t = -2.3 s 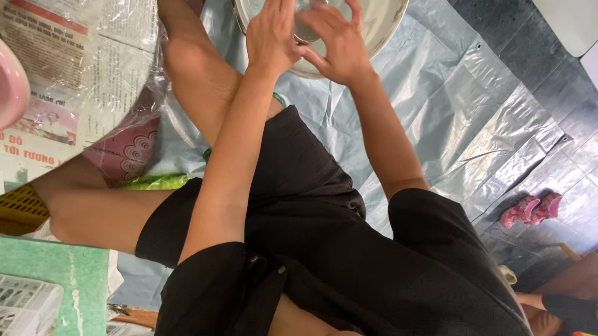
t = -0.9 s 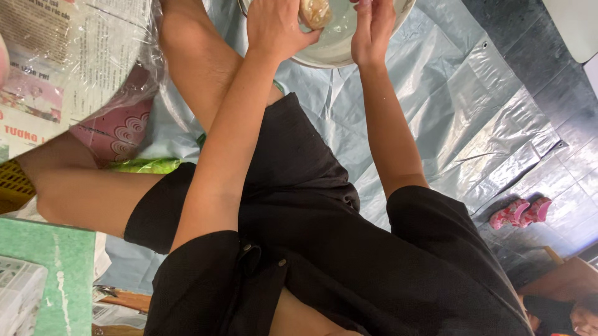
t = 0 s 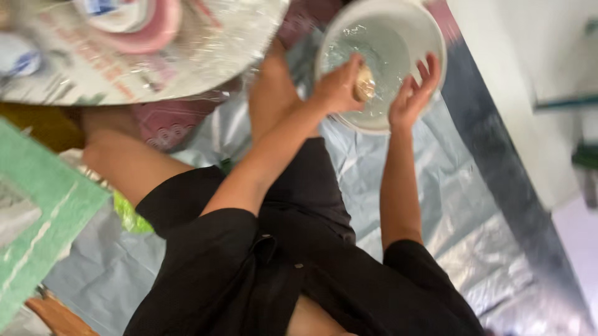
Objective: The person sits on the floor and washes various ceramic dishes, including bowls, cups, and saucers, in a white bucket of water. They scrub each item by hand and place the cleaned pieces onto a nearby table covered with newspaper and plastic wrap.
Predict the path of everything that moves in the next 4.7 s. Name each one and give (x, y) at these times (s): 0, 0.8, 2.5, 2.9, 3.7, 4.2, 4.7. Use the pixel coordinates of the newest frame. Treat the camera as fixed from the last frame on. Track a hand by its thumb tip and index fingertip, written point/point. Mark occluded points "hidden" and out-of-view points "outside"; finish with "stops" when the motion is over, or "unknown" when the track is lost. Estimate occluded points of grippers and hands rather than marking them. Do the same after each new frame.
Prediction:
tan patterned bowl with white interior: (363, 84) (115, 66) hidden hidden hidden hidden hidden
fluted bowl with blue scalloped rim: hidden hidden outside outside (34, 26) (41, 54) (256, 80)
left hand: (361, 105)/(360, 62) (157, 91)/(86, 45) outside (35, 54)/(7, 43) unknown
right hand: (407, 78)/(429, 58) (357, 15)/outside (135, 151)/(115, 126) (164, 161)/(149, 134) (177, 160)/(169, 136) (177, 156)/(172, 125) (272, 108)/(280, 84)

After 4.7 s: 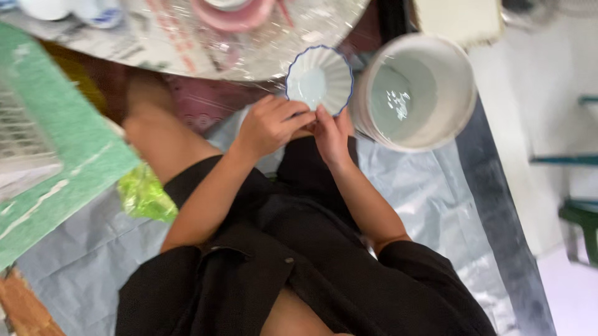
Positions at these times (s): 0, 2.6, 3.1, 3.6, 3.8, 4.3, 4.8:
fluted bowl with blue scalloped rim: (320, 81) hidden hidden hidden (417, 97) (429, 98) (420, 108)

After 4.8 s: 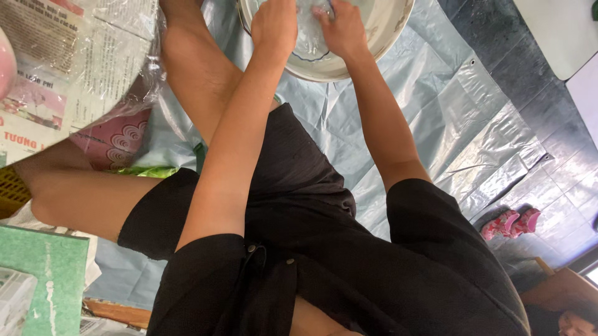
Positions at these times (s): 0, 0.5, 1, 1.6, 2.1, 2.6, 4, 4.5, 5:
fluted bowl with blue scalloped rim: (311, 31) (306, 28) (310, 22) hidden hidden (312, 3) (311, 29) outside (318, 3)
left hand: (287, 17)/(289, 9) (284, 18)/(286, 10) (286, 26)/(292, 2) (294, 13)/outside (293, 15)/outside (294, 13)/outside (288, 7)/outside (296, 14)/outside (298, 4)/outside
right hand: (316, 11)/(324, 4) (313, 9)/outside (325, 6)/outside outside outside (324, 0)/outside (311, 11)/outside outside outside

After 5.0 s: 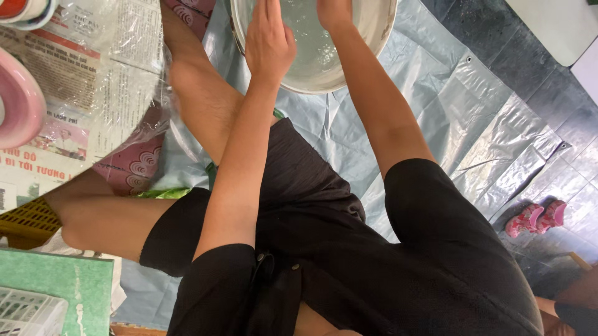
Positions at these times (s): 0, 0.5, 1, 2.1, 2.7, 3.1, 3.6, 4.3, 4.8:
fluted bowl with blue scalloped rim: (303, 17) (302, 21) (308, 39) hidden outside outside outside (4, 209) outside
left hand: (281, 22)/outside (285, 24)/outside (284, 29)/(280, 16) (294, 27)/outside (290, 21)/outside (273, 47)/(262, 8) (162, 148)/(168, 143) (46, 204)/(69, 198) (9, 196)/(38, 184)
right hand: (320, 7)/outside (309, 13)/(309, 7) (315, 28)/(321, 27) unknown

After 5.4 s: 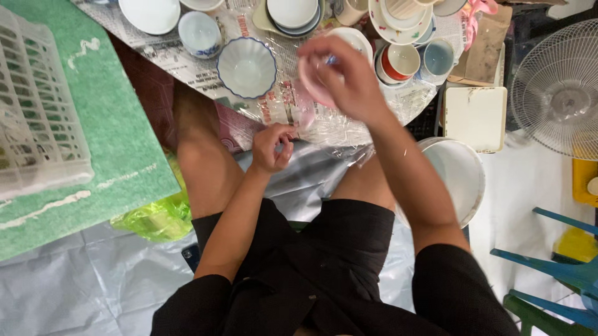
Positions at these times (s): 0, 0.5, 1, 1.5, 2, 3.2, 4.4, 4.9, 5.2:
cream two-handled cup with dark patterned band: hidden outside outside outside (369, 165) (395, 182) (419, 198) stops
left hand: (289, 138)/(292, 128) (292, 138)/(291, 127) (288, 136)/(281, 122) (280, 136)/(272, 124) (328, 178)/(337, 138) (400, 191)/(405, 177) (420, 186)/(413, 175) (422, 188)/(417, 176) (422, 184)/(417, 181)
right hand: (319, 64)/(308, 55) outside unknown

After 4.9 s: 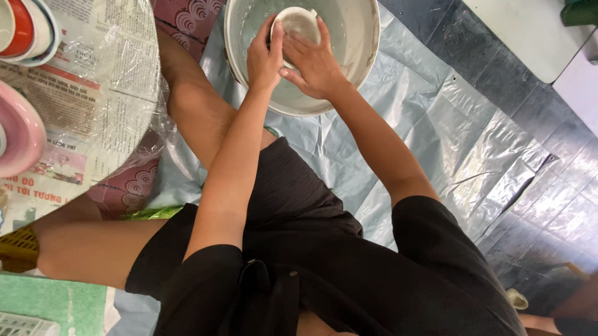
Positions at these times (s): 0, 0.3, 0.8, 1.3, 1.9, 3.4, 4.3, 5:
cream two-handled cup with dark patterned band: (296, 32) (298, 37) (284, 32) (282, 40) (282, 31) (278, 32) (299, 18) (284, 41)
left hand: (277, 24)/(274, 14) (271, 23)/(279, 17) (258, 31)/(243, 8) (256, 30)/(241, 12) (261, 31)/(248, 15) (264, 29)/(252, 10) (264, 35)/(252, 16) (267, 36)/(255, 17)
right hand: (281, 73)/(281, 42) (289, 71)/(290, 59) (302, 5)/(293, 18) (279, 32)/(280, 34) (276, 24)/(279, 31) (276, 46)/(281, 37) (280, 40)/(297, 43) (278, 46)/(281, 38)

